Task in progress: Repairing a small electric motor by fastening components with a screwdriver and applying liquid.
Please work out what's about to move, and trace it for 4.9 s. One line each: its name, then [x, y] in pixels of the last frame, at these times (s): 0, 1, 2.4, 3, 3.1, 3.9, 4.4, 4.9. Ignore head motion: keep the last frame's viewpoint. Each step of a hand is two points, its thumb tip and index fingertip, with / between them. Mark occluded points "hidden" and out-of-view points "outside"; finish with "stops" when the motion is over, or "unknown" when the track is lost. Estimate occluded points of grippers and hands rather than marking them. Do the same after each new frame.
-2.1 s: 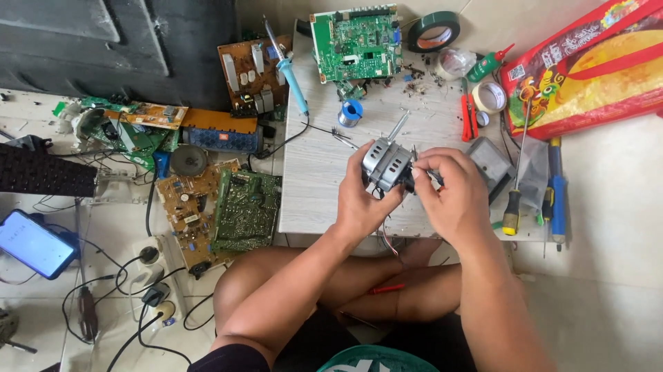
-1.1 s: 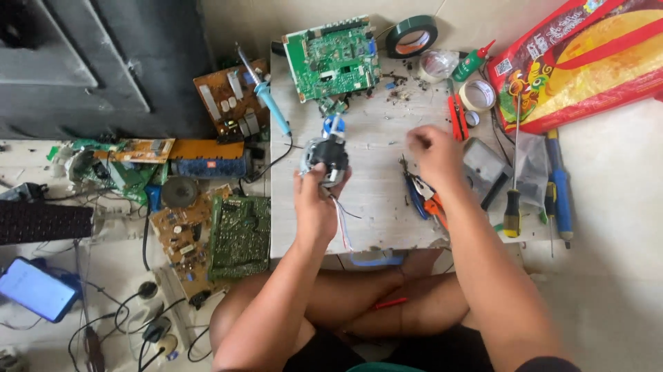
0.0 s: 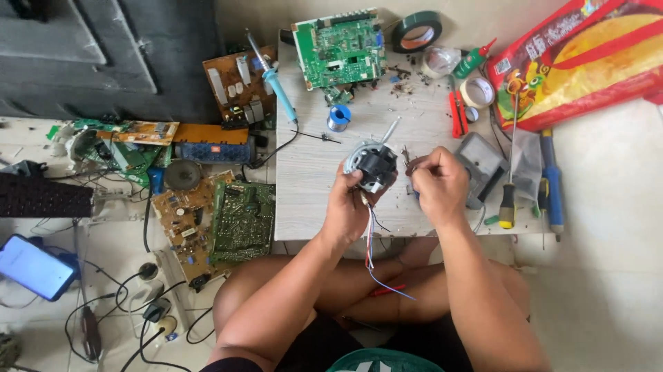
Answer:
small silver electric motor with black gearbox: [371, 167] [387, 176] [345, 146] [378, 160] stops
left hand: [359, 171]/[359, 151] [374, 173]/[382, 163] [348, 159]/[322, 129] [376, 176]/[351, 137] [376, 176]/[351, 139] [379, 176]/[353, 139] [378, 178]/[352, 143] [372, 177]/[350, 145]
right hand: [417, 176]/[421, 174] [419, 172]/[413, 180] [400, 113]/[402, 114] [400, 182]/[397, 177] [398, 183]/[394, 179] [395, 181]/[393, 179] [391, 178]/[393, 174] [393, 184]/[398, 177]

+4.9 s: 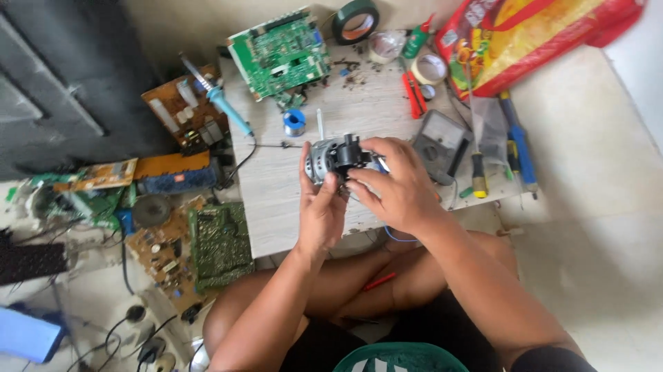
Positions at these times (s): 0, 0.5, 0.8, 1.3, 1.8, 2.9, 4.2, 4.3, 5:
small silver electric motor with black gearbox: [334, 159] [337, 160] [336, 161] [336, 167] [333, 169] [335, 172] stops
long screwdriver with black and yellow handle: [476, 143] [476, 143] [476, 143] [482, 142] hidden [529, 239] [506, 182] [505, 168] [500, 173]
left hand: [331, 176]/[304, 148] [334, 174]/[307, 145] [328, 173]/[312, 146] [336, 178]/[315, 147] [334, 186]/[311, 148] [349, 192]/[314, 148] stops
right hand: [348, 179]/[351, 171] [347, 178]/[353, 174] [412, 158]/[415, 144] [480, 179]/[497, 173] [633, 198]/[630, 172] [488, 217]/[507, 214] [459, 176]/[472, 160] [472, 174]/[474, 147] [464, 165]/[485, 159]

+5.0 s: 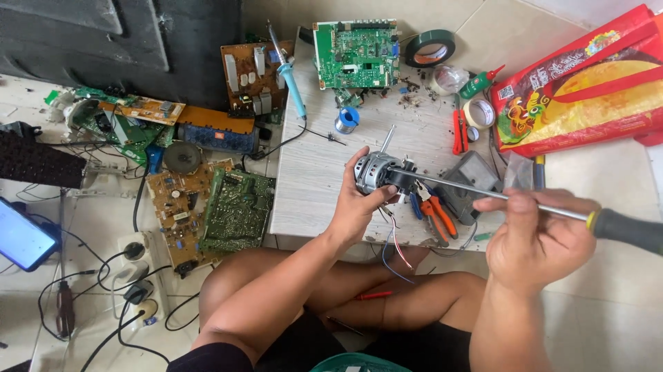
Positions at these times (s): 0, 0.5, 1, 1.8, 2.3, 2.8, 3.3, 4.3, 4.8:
long screwdriver with black and yellow handle: [559, 211] [551, 204] [541, 206] [571, 251] [560, 254] [555, 258] [560, 234] [547, 225] [548, 230]
right hand: [525, 196]/[546, 196] [536, 198]/[541, 190] [500, 193]/[518, 192] [543, 233]/[564, 233] [530, 237]/[550, 238] [523, 239]/[541, 242] [524, 214]/[538, 206] [520, 218]/[526, 206] [511, 212]/[529, 208]

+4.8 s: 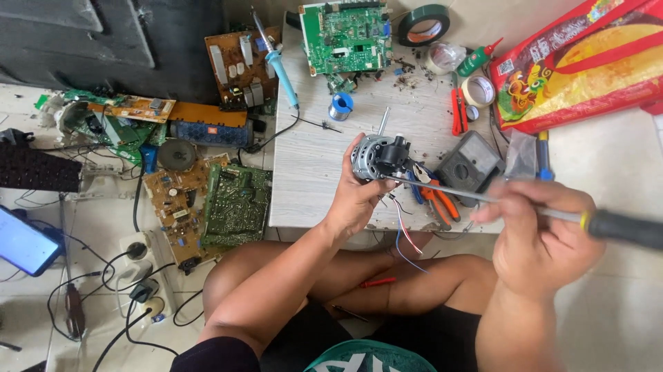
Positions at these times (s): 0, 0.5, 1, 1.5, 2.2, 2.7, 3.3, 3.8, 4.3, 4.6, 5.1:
long screwdriver with black and yellow handle: [553, 213] [526, 220] [614, 280] [606, 275] [564, 281] [562, 242] [573, 237] [574, 239] [567, 228] [565, 227] [614, 228]
left hand: [389, 190]/[361, 134] [383, 188]/[359, 134] [380, 197]/[374, 131] [380, 196]/[372, 132] [384, 192]/[369, 133] [385, 192]/[368, 133] [386, 192]/[371, 135] [384, 191]/[371, 133] [388, 195]/[374, 138] [385, 190]/[373, 137] [382, 180]/[359, 127]
right hand: [514, 196]/[533, 190] [474, 210]/[498, 202] [574, 247]/[607, 256] [569, 237]/[596, 249] [503, 247]/[551, 251] [515, 209]/[573, 224] [536, 221]/[570, 194] [532, 210]/[561, 214] [584, 239]/[630, 224] [585, 243]/[621, 227] [655, 245]/[632, 235]

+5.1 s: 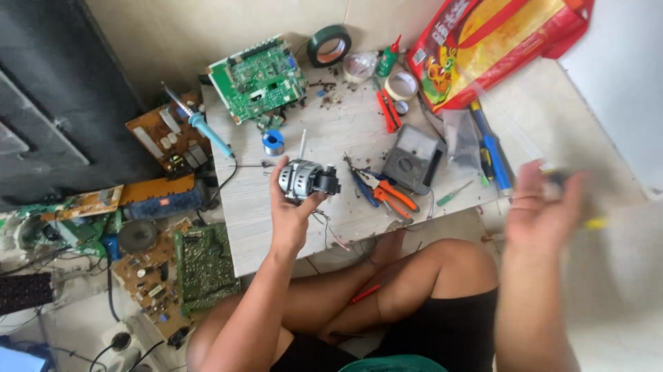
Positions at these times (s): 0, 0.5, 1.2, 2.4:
small silver electric motor with black gearbox: [307, 180] [316, 192] [312, 203] [318, 196]
long screwdriver with black and yellow handle: [545, 172] [460, 154] [449, 153] [449, 153]
left hand: [322, 199]/[286, 159] [319, 215]/[306, 169] [284, 201]/[328, 191] [313, 214]/[312, 163]
right hand: [580, 177]/[562, 174] [501, 168]/[467, 155] [422, 183]/[417, 184] [394, 215]/[405, 186]

